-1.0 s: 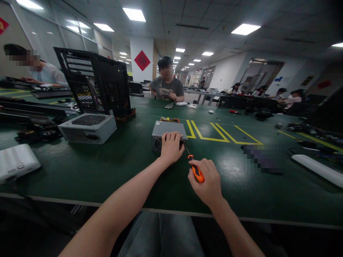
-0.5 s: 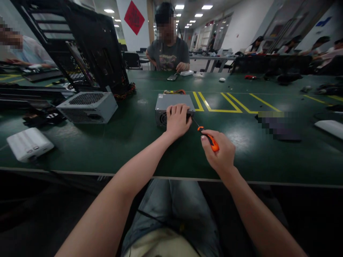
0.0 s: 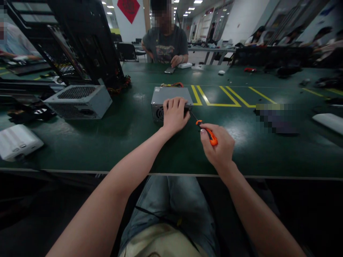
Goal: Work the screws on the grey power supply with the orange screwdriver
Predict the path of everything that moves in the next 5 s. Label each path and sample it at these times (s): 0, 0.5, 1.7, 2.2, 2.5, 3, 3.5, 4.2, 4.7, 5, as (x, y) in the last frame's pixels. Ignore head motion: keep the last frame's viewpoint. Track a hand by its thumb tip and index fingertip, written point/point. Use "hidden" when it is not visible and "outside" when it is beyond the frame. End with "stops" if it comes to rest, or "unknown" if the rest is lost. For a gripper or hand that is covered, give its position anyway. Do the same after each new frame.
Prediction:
left hand: (178, 114)/(177, 106) (178, 114)/(178, 105) (177, 117)/(179, 104) (138, 88)/(140, 101) (121, 94)/(129, 99) (171, 116)/(172, 105) (170, 116)/(172, 106) (174, 122)/(177, 114) stops

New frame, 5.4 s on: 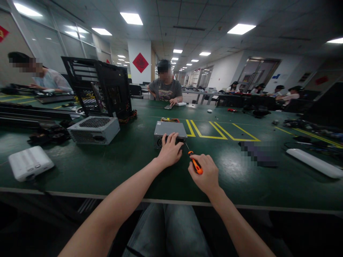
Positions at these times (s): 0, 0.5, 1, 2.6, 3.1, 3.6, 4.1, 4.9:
orange and black screwdriver: (193, 158) (192, 158) (192, 159) (189, 157) (189, 155) (188, 153) (190, 152) (194, 155)

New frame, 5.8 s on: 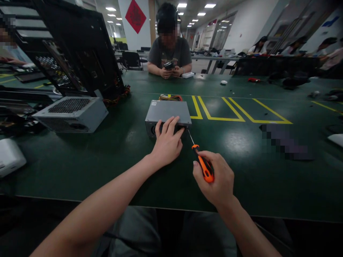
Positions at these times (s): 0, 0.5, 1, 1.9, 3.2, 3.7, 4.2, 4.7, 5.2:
left hand: (170, 144)/(175, 134) (167, 145)/(174, 135) (167, 146)/(173, 135) (166, 144)/(173, 133) (175, 152)/(173, 146) (173, 149)/(175, 139) (169, 147)/(175, 136) (164, 143)/(165, 139) (149, 126)/(153, 133)

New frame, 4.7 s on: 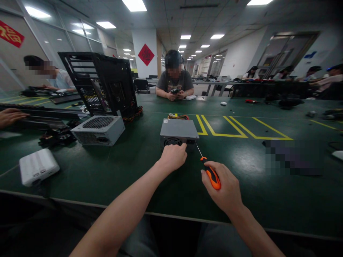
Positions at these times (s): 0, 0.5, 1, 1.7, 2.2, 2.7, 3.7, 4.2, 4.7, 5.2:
left hand: (175, 156)/(176, 153) (165, 140)/(168, 146) (182, 151)/(184, 155) (185, 156)/(186, 158) (186, 157)/(186, 159) (183, 156)/(184, 154) (182, 159)/(183, 147) stops

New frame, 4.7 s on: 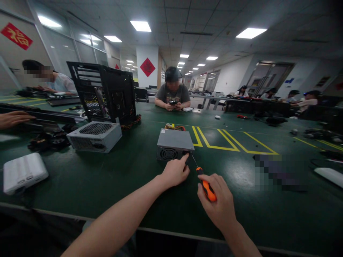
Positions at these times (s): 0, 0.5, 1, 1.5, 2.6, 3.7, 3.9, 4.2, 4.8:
right hand: (192, 191)/(190, 185) (191, 192)/(188, 185) (187, 193)/(186, 186) (189, 188)/(188, 179) (189, 190)/(190, 182) (192, 190)/(193, 182) (194, 188)/(197, 182) (197, 188)/(195, 184) (195, 187)/(192, 186)

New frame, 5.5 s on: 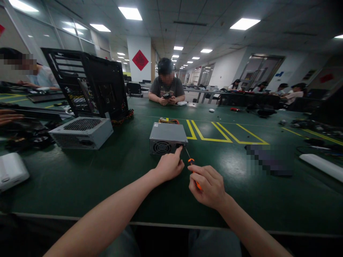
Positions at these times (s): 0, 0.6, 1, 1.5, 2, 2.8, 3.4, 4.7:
right hand: (182, 184)/(180, 184) (179, 185)/(181, 185) (181, 183)/(180, 180) (183, 178)/(186, 172) (182, 179)/(183, 173) (183, 180)/(181, 178) (182, 180)/(181, 176) (185, 178)/(185, 174)

